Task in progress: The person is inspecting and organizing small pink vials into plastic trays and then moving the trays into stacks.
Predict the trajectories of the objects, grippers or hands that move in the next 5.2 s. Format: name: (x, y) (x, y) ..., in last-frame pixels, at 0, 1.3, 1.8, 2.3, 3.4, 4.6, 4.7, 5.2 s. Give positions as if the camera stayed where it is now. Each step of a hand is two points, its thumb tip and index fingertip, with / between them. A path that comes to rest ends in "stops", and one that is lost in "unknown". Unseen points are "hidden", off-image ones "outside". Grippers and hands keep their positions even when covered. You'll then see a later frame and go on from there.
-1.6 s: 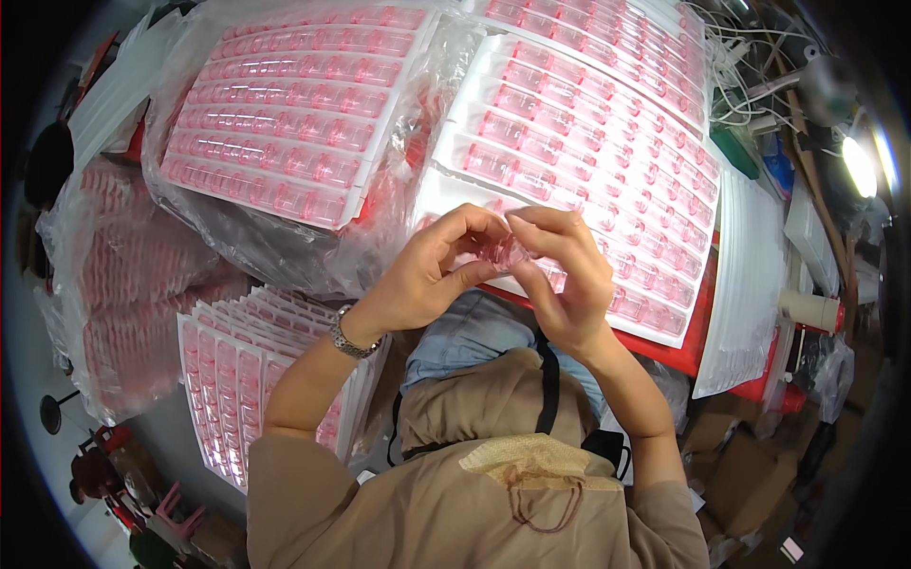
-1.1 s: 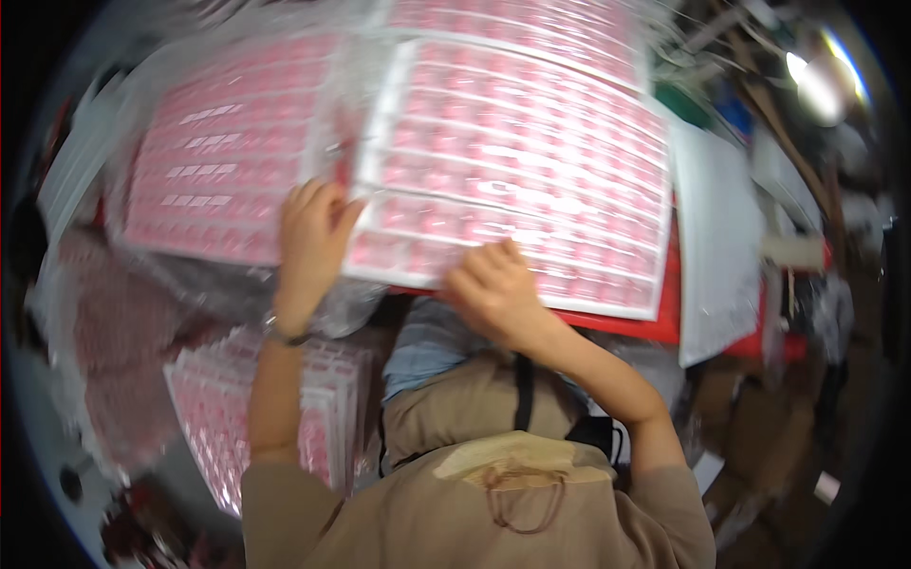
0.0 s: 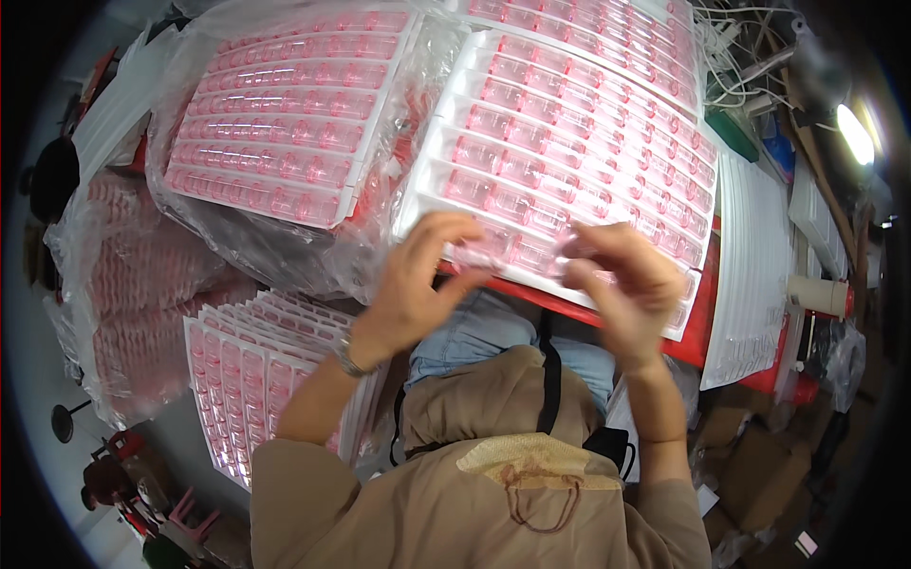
white tray of pink vials: (289, 121) (297, 112) (297, 118) (439, 141) (574, 182) stops
small pink vial: hidden hidden hidden hidden hidden (729, 169) (722, 163) (701, 155)
left hand: (485, 276)/(473, 231) (182, 156)/(176, 160) (166, 156)/(169, 150) (238, 185)/(238, 160) (370, 228)/(350, 189) (729, 188)/(736, 161) (723, 184)/(732, 154) (703, 164)/(708, 153)
right hand: (580, 258)/(584, 224) (412, 4)/(438, 9) (380, 10)/(394, 8) (646, 47)/(635, 45) (748, 239)/(736, 221) (761, 178)/(761, 178) (742, 161)/(744, 163) (777, 277)/(786, 274)

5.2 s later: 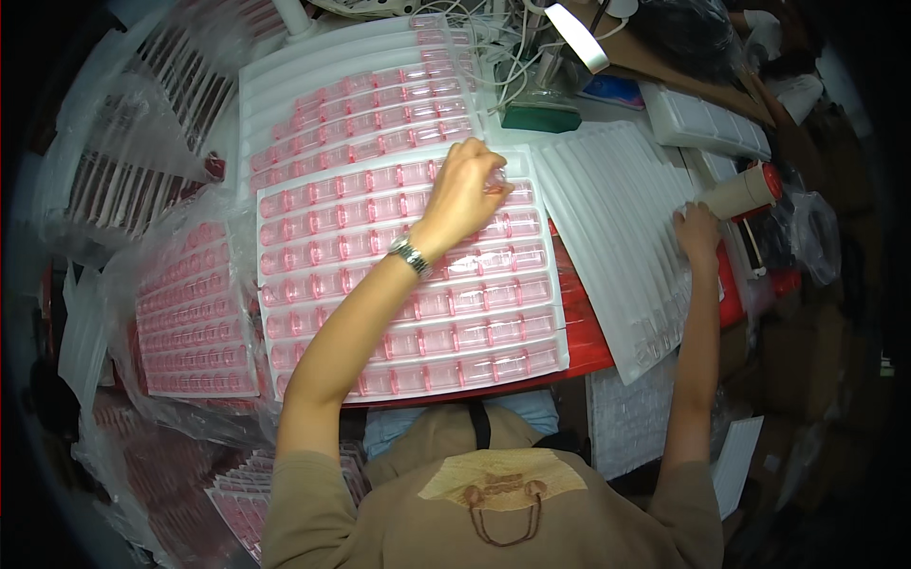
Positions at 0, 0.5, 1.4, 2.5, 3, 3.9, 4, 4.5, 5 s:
small pink vial: (494, 178) (507, 206) hidden (281, 135) (273, 128) hidden hidden hidden hidden
small pink vial: (521, 192) (538, 205) (524, 218) hidden hidden hidden hidden hidden hidden
small pink vial: hidden hidden hidden hidden hidden hidden hidden (523, 234) (526, 291)
left hand: (501, 184)/(499, 171) (528, 221)/(528, 202) (506, 225)/(521, 207) (278, 143)/(279, 132) (280, 121)/(269, 116) (373, 125)/(361, 108) (505, 239)/(501, 215) (538, 249)/(523, 222) (518, 286)/(529, 269)
right hand: (677, 208)/(687, 197) (608, 191)/(611, 163) (660, 208)/(663, 187) (527, 204)/(518, 193) (527, 227)/(522, 217) (673, 248)/(680, 242) (680, 239)/(685, 235) (587, 188)/(565, 185) (574, 242)/(578, 220)

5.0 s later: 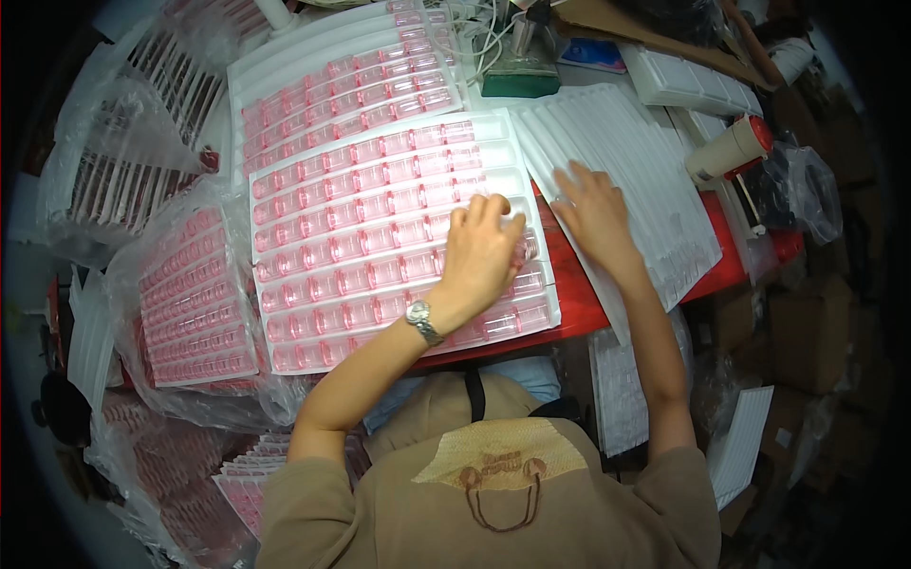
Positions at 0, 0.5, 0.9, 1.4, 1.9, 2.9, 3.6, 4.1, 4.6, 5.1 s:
small pink vial: (515, 250) (514, 273) (493, 238) (418, 224) (487, 262) (441, 256) (394, 32) hidden hidden hidden
small pink vial: hidden (540, 251) (534, 222) (453, 195) (506, 233) (474, 253) hidden hidden hidden hidden
left hand: (507, 246)/(517, 228) (546, 269)/(543, 234) (536, 231)/(534, 214) (454, 200)/(453, 182) (527, 241)/(510, 212) (504, 280)/(493, 244) (401, 44)/(393, 29) (402, 20)/(378, 7) (386, 5)/(359, 26) (539, 273)/(535, 253)
right hand: (563, 201)/(565, 179) (573, 196)/(558, 189) (560, 169)/(547, 162) (510, 207)/(515, 177) (526, 209)/(536, 206) (516, 255)/(505, 213) (582, 173)/(574, 177) (577, 175)/(570, 181) (616, 193)/(614, 189) (679, 235)/(681, 222)

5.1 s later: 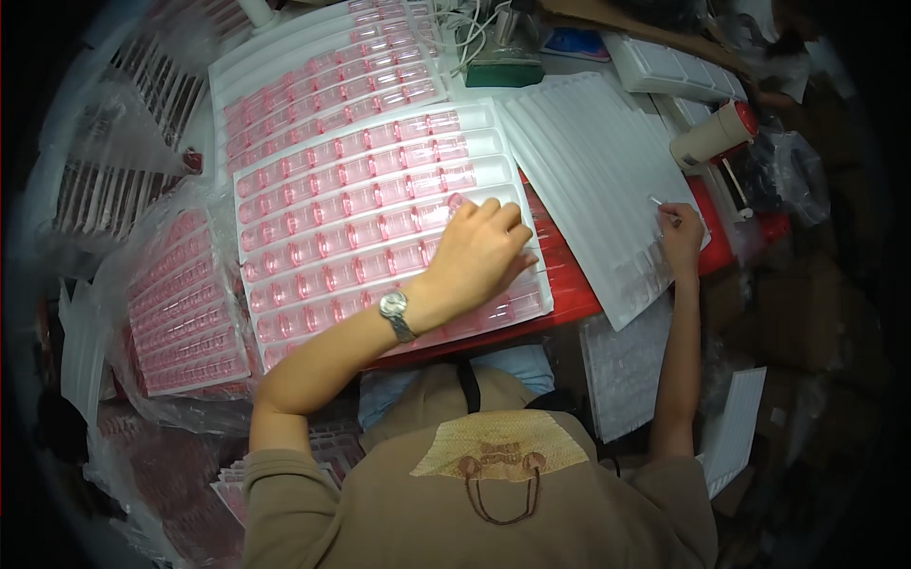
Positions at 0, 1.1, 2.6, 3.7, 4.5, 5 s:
small pink vial: (461, 208) (461, 208) (462, 232) (470, 177) hidden hidden
small pink vial: (524, 256) (324, 43) hidden hidden hidden hidden
left hand: (527, 260)/(523, 240) (333, 56)/(327, 43) (460, 250)/(473, 220) (473, 196)/(468, 173) (471, 182)/(471, 162) (454, 162)/(449, 137)
right hand: (665, 218)/(667, 206) (659, 191)/(671, 173) (538, 211)/(534, 207) (502, 163)/(520, 179) (655, 249)/(675, 243) (610, 163)/(609, 168)

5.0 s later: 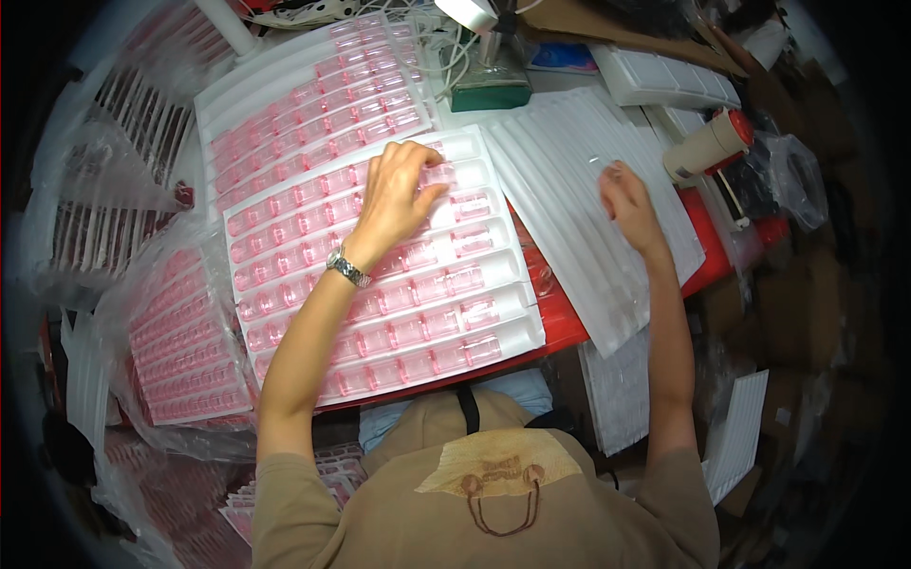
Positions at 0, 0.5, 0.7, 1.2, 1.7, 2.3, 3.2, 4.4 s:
small pink vial: (437, 175) (436, 175) (469, 171) (477, 176) (456, 148) hidden hidden hidden
small pink vial: hidden hidden hidden hidden hidden (478, 166) (436, 157) hidden
left hand: (446, 192)/(440, 167) (449, 186)/(443, 164) (459, 170)/(456, 148) (477, 194)/(468, 168) (451, 158)/(447, 139) (469, 188)/(469, 164) (433, 180)/(427, 158) (460, 219)/(453, 192)
right hand: (605, 185)/(604, 190) (557, 276)/(566, 235) (559, 329)/(558, 296) (550, 202)/(560, 175) (660, 224)/(672, 202) (504, 152)/(494, 121) (454, 153)/(453, 133) (478, 179)/(490, 175)

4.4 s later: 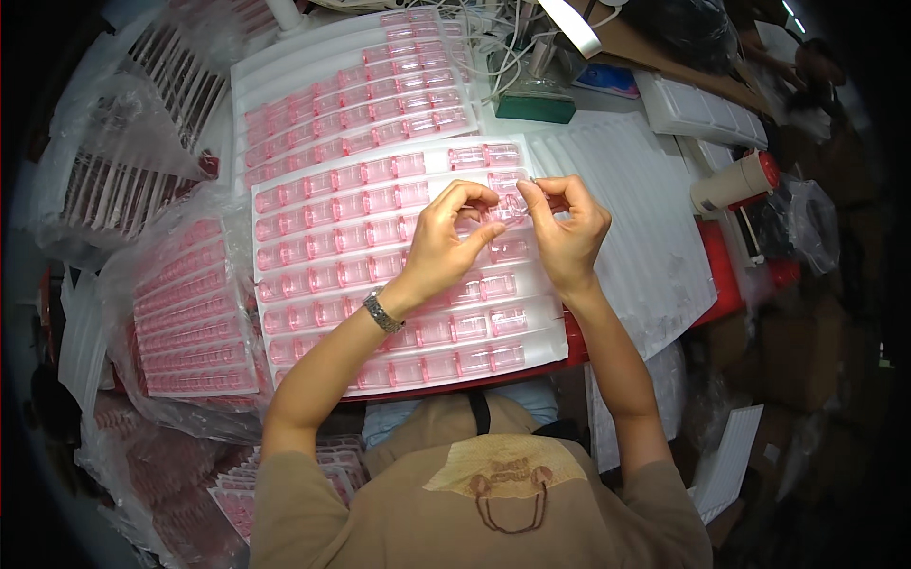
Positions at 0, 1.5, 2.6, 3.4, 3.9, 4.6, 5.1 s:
small pink vial: hidden hidden hidden (425, 226) (422, 191) (430, 187) (434, 193)
left hand: (500, 226)/(495, 199) (495, 252)/(486, 227) (431, 235)/(427, 214) (436, 242)/(432, 215) (427, 205)/(425, 182) (431, 190)/(426, 171) (422, 197)/(421, 169)
right hand: (523, 190)/(536, 187) (506, 224)/(516, 207) (707, 286)/(714, 290) (499, 201)/(490, 196) (508, 194)/(503, 175) (794, 497)/(760, 436) (645, 314)/(666, 297)

